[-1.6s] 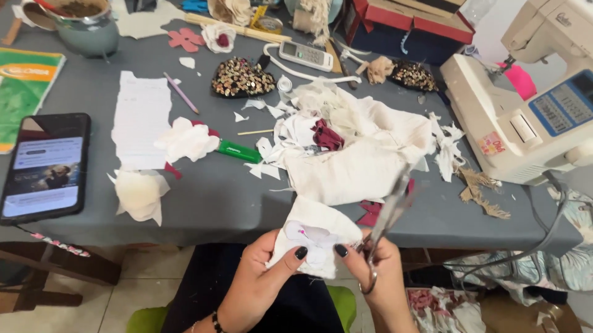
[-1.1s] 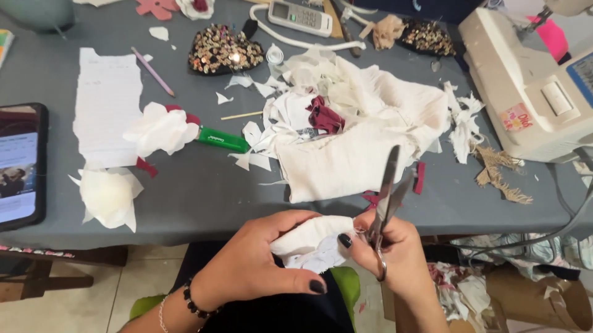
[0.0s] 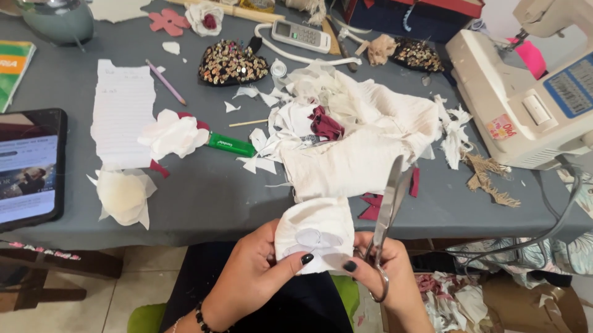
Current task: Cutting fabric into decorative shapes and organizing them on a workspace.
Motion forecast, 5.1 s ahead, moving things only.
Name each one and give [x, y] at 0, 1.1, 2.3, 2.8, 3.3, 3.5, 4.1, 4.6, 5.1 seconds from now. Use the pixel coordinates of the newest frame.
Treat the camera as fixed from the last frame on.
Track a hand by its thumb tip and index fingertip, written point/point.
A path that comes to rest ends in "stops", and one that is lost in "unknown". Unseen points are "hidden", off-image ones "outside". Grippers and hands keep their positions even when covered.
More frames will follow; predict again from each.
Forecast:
metal scissors: [382, 228] [328, 262] [318, 247] [323, 241] [317, 238] [316, 236] [315, 238] [318, 239] [324, 263]
white fabric piece with pinned flower template: [315, 237] [302, 194] [286, 199] [294, 198] [299, 197] [296, 200] [294, 203] [292, 206] [286, 229]
left hand: [304, 257]/[308, 227] [307, 219]/[290, 184] [298, 217]/[288, 180] [295, 220]/[282, 179] [294, 224]/[285, 184] [288, 221]/[284, 179] [286, 227]/[284, 192] [285, 232]/[285, 185] [270, 245]/[264, 198]
right hand: [344, 257]/[344, 255] [335, 296]/[313, 288] [312, 283]/[315, 283] [310, 276]/[321, 283] [311, 278]/[316, 277] [309, 278]/[318, 279] [308, 284]/[323, 284] [307, 280]/[322, 282] [334, 303]/[338, 300]

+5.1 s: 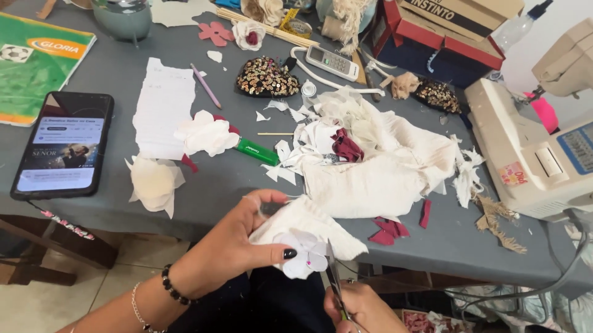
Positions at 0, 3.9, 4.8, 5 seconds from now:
metal scissors: [334, 281] [362, 255] [360, 267] [360, 267]
white fabric piece with pinned flower template: [306, 240] [336, 268] [321, 267] [319, 267]
left hand: [289, 253]/[287, 207] [334, 254]/[336, 247] [330, 252]/[335, 241] [328, 253]/[334, 239]
right hand: [340, 322]/[342, 320] [343, 301]/[333, 289] [342, 294]/[334, 284] [347, 301]/[357, 308]

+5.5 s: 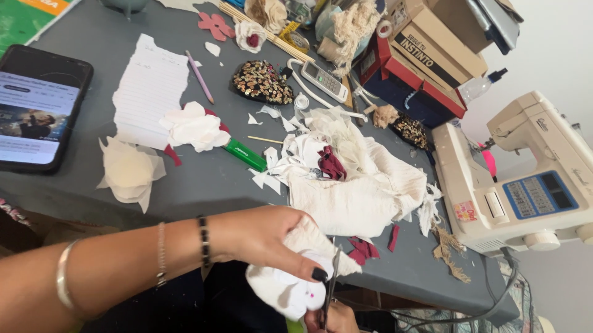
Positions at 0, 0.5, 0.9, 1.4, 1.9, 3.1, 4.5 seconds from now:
metal scissors: [330, 289] [318, 275] [314, 283] [321, 281] [323, 279] [320, 272] [313, 293]
white fabric piece with pinned flower template: [297, 274] [299, 246] [297, 232] [302, 240] [309, 235] [317, 234] [308, 256]
left hand: [318, 272]/[316, 251] [307, 295]/[303, 224] [309, 252]/[303, 221] [311, 261]/[314, 249] [307, 258]/[297, 257] [293, 263]/[290, 240] [310, 277]/[320, 249]
right hand: [312, 321]/[319, 330] [301, 318]/[301, 324] [284, 309]/[292, 323] [304, 310]/[304, 320] [308, 305]/[312, 319] [303, 303]/[312, 314] [313, 319]/[302, 323]

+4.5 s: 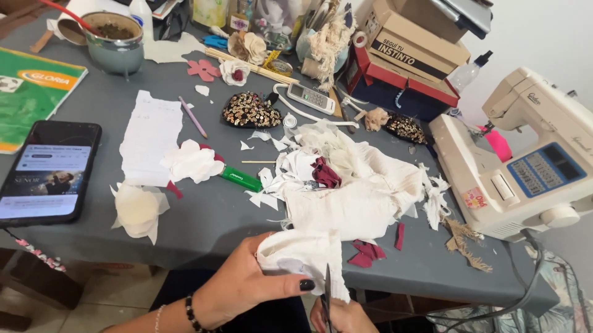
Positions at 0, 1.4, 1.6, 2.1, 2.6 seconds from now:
metal scissors: [326, 301] [313, 274] [312, 272] [315, 275] [327, 281]
white fabric piece with pinned flower template: [302, 262] [295, 250] [294, 248] [293, 250] [300, 258]
left hand: [304, 280]/[314, 254] [306, 255]/[308, 236] [305, 255]/[307, 231] [304, 252]/[311, 244] [309, 255]/[315, 246]
right hand: [330, 326]/[319, 332] [300, 308]/[295, 307] [303, 312]/[293, 309] [297, 308]/[302, 314] [306, 314]/[311, 320]

